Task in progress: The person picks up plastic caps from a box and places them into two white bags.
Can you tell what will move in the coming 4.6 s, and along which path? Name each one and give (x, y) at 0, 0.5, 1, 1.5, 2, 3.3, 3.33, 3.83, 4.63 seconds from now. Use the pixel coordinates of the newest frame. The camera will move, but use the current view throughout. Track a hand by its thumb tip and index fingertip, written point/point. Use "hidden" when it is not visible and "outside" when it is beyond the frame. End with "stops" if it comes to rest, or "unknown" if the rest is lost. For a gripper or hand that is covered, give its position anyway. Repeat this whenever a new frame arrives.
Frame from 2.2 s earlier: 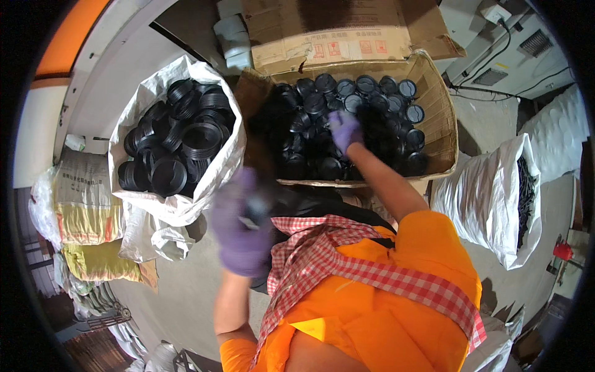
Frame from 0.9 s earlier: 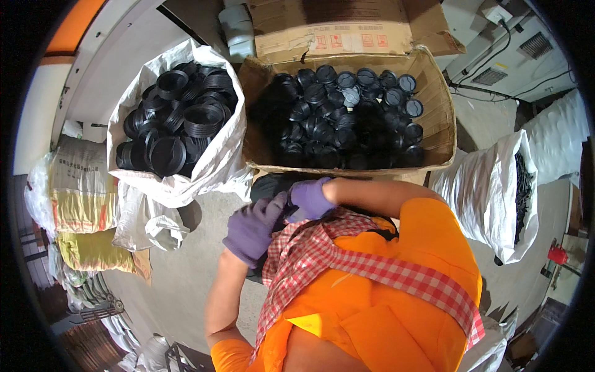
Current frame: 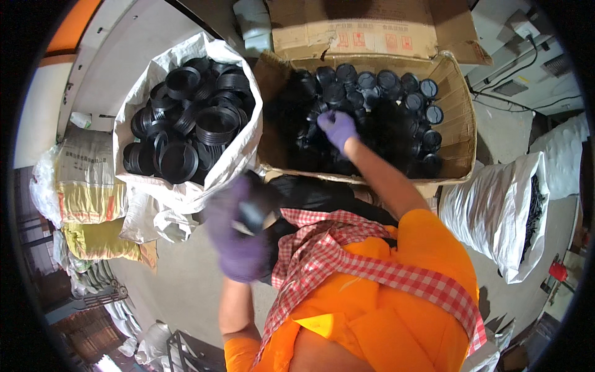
small stack of black caps: (258, 206) (165, 122) (187, 112) stops
small stack of black caps: hidden hidden (303, 145) (279, 192) (274, 247) hidden hidden hidden hidden
small stack of black caps: hidden hidden hidden hidden hidden (331, 146) (321, 154) (285, 221) (280, 213)
left hand: (258, 214)/(244, 183) (160, 142)/(139, 122) (312, 160)/(303, 143) (299, 197)/(291, 182) (273, 248)/(267, 230) (295, 190)/(266, 151) (302, 188)/(278, 154) (281, 220)/(286, 203) (294, 227)/(295, 202)
right hand: (319, 120)/(323, 121) (321, 104)/(321, 102) (348, 183)/(342, 179) (302, 201)/(294, 182) (310, 254)/(313, 251) (342, 141)/(346, 140) (336, 150)/(340, 147) (309, 215)/(289, 200) (305, 169)/(298, 163)

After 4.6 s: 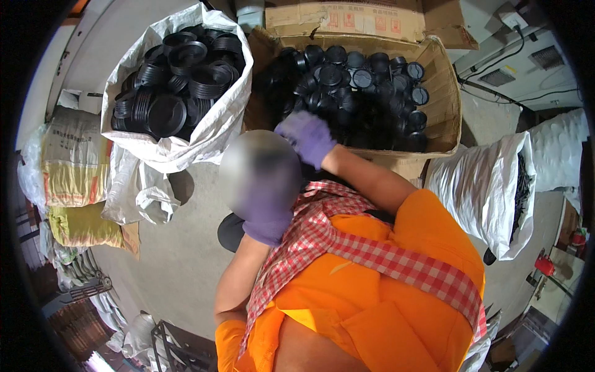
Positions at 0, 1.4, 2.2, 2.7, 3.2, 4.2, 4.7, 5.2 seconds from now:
small stack of black caps: (265, 169) (127, 77) hidden hidden hidden hidden hidden hidden
stack of black caps: hidden (250, 186) (123, 78) (128, 79) stops
thick stack of black caps: hidden hidden hidden hidden (268, 142) (274, 188) (224, 184) (275, 166)
bunch of black plastic sprues: hidden (297, 159) hidden hidden (331, 121) (307, 173) (299, 130) (362, 93)
left hand: (279, 184)/(281, 156) (244, 182)/(246, 151) (130, 86)/(106, 69) (176, 84)/(146, 70) (264, 136)/(267, 123) (273, 189)/(263, 155) (219, 190)/(228, 164) (311, 177)/(331, 154)
right hand: (291, 133)/(284, 126) (288, 187)/(284, 186) (386, 106)/(393, 102) (358, 107)/(358, 100) (310, 118)/(309, 113) (296, 180)/(291, 170) (295, 180)/(289, 180) (349, 87)/(356, 86)

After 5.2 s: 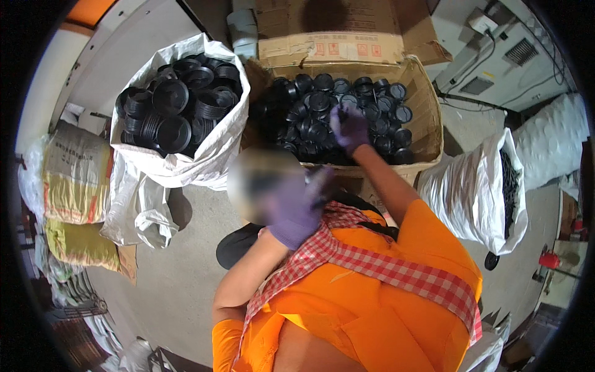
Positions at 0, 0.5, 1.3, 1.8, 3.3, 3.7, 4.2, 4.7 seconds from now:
white woven sack of black caps: (180, 110) (180, 110) (180, 110) (180, 117) (154, 126) (100, 132) (99, 141) (124, 151)
thick stack of black caps: (270, 184) (295, 181) (122, 153) (126, 138) hidden hidden hidden hidden
bunch of black plastic sprues: (344, 115) (520, 145) hidden hidden hidden hidden hidden hidden
left hand: (303, 193)/(319, 169) (284, 189)/(298, 168) (124, 158)/(99, 157) (127, 144)/(112, 138) (157, 140)/(168, 150) (100, 165)/(104, 166) (94, 182)/(96, 185) (131, 203)/(135, 208)
right hand: (332, 111)/(338, 110) (512, 141)/(524, 148) (312, 52)/(313, 56) (239, 67)/(240, 75) (238, 76)/(239, 74) (194, 62)/(195, 58) (158, 71)/(167, 79) (164, 94)/(176, 88)

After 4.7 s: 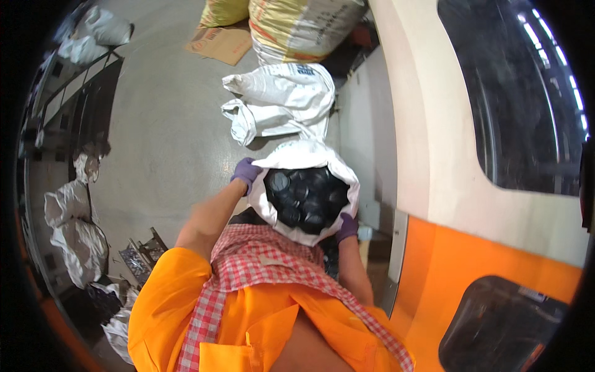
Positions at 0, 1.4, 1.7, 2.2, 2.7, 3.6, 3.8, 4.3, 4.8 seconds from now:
white woven sack of black caps: (303, 193) (151, 66) (186, 40) (220, 24) (165, 44) (221, 19) (224, 17) (221, 17) (216, 46)
left hand: (265, 168)/(261, 162) (107, 89)/(111, 82) (150, 65)/(151, 64) (193, 49)/(193, 51) (112, 66)/(116, 65) (185, 40)/(187, 41) (195, 35)/(195, 37) (194, 38)/(195, 41) (165, 66)/(167, 67)
right hand: (341, 206)/(347, 205) (216, 53)/(214, 47) (251, 30)/(253, 29) (270, 31)/(274, 31) (196, 29)/(198, 31) (273, 21)/(277, 20) (275, 24)/(281, 23) (271, 53)/(278, 55) (224, 67)/(238, 70)

